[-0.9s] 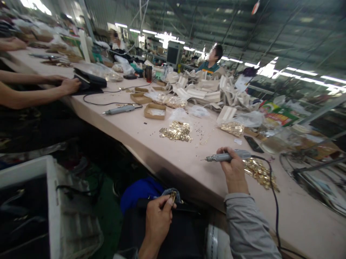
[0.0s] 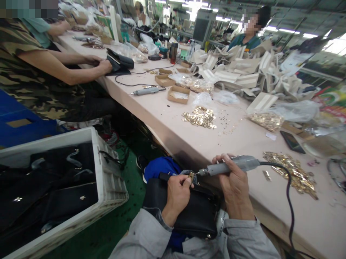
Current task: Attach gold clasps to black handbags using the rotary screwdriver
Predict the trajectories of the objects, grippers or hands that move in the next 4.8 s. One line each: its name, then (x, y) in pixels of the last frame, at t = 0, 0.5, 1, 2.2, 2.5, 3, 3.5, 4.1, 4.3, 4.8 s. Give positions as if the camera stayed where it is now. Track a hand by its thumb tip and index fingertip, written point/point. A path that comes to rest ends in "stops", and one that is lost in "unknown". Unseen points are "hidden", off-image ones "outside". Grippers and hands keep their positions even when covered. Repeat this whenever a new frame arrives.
grey electric screwdriver: (228, 167) (230, 167) (234, 172) (236, 175) (235, 175) (235, 173) (233, 171) (237, 178) (238, 185) (239, 206)
right hand: (225, 156)/(230, 156) (224, 157)/(230, 156) (219, 164)/(227, 161) (220, 168)/(229, 165) (220, 167)/(228, 165) (218, 165)/(227, 164) (213, 162)/(219, 161) (217, 166)/(224, 168) (217, 172)/(226, 172) (219, 187)/(230, 187)

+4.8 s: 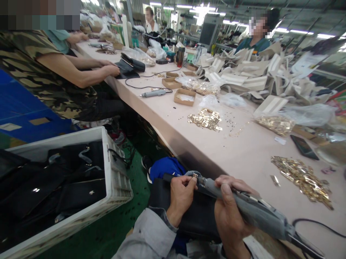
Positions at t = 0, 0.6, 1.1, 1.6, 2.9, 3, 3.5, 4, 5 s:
grey electric screwdriver: (244, 205) (244, 205) (245, 212) (251, 199) (239, 183) (236, 180) (233, 175) (237, 168) (269, 178)
right hand: (225, 186)/(236, 186) (228, 184)/(235, 186) (225, 190)/(239, 191) (238, 179)/(239, 182) (213, 172)/(218, 174) (211, 170)/(216, 173) (206, 171)/(212, 172) (219, 154)/(223, 161) (249, 162)/(254, 170)

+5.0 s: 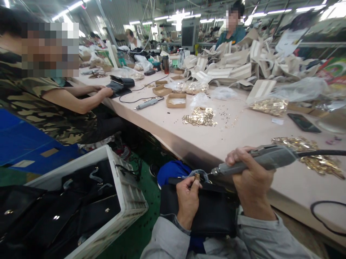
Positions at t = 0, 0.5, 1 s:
grey electric screwdriver: (256, 160) (272, 165) (281, 162)
right hand: (236, 149)/(244, 156) (257, 153)/(263, 158) (264, 151)/(272, 155)

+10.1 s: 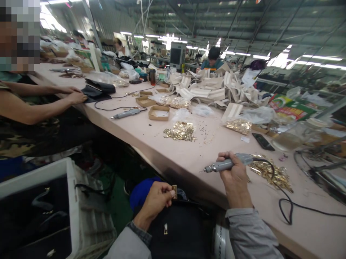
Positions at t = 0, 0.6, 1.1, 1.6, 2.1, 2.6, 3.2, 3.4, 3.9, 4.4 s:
grey electric screwdriver: (229, 163) (203, 180) (201, 181) (203, 181) (203, 182) (204, 184) (209, 184) stops
black handbag: (178, 229) (175, 241) (175, 243) (176, 243) (175, 242) (176, 241) stops
left hand: (177, 191)/(175, 196) (174, 192)/(172, 197) (173, 193)/(172, 198) (173, 194)/(172, 198) (172, 199)/(171, 199) stops
right hand: (228, 152)/(232, 153) (201, 167)/(204, 169) (199, 168)/(202, 171) (200, 169)/(204, 170) (200, 170)/(204, 171) (201, 171)/(205, 173) (205, 172)/(209, 174) (205, 173)/(210, 174) (202, 174)/(207, 174) (201, 174)/(206, 174)

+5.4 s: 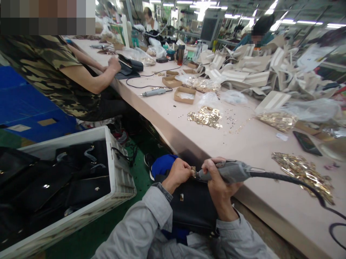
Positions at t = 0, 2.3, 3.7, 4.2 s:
black handbag: (88, 191) hidden (93, 191) (68, 194)
left hand: (192, 174)/(192, 177) (151, 198)/(149, 197) (78, 194)/(72, 197) (59, 197)/(57, 202)

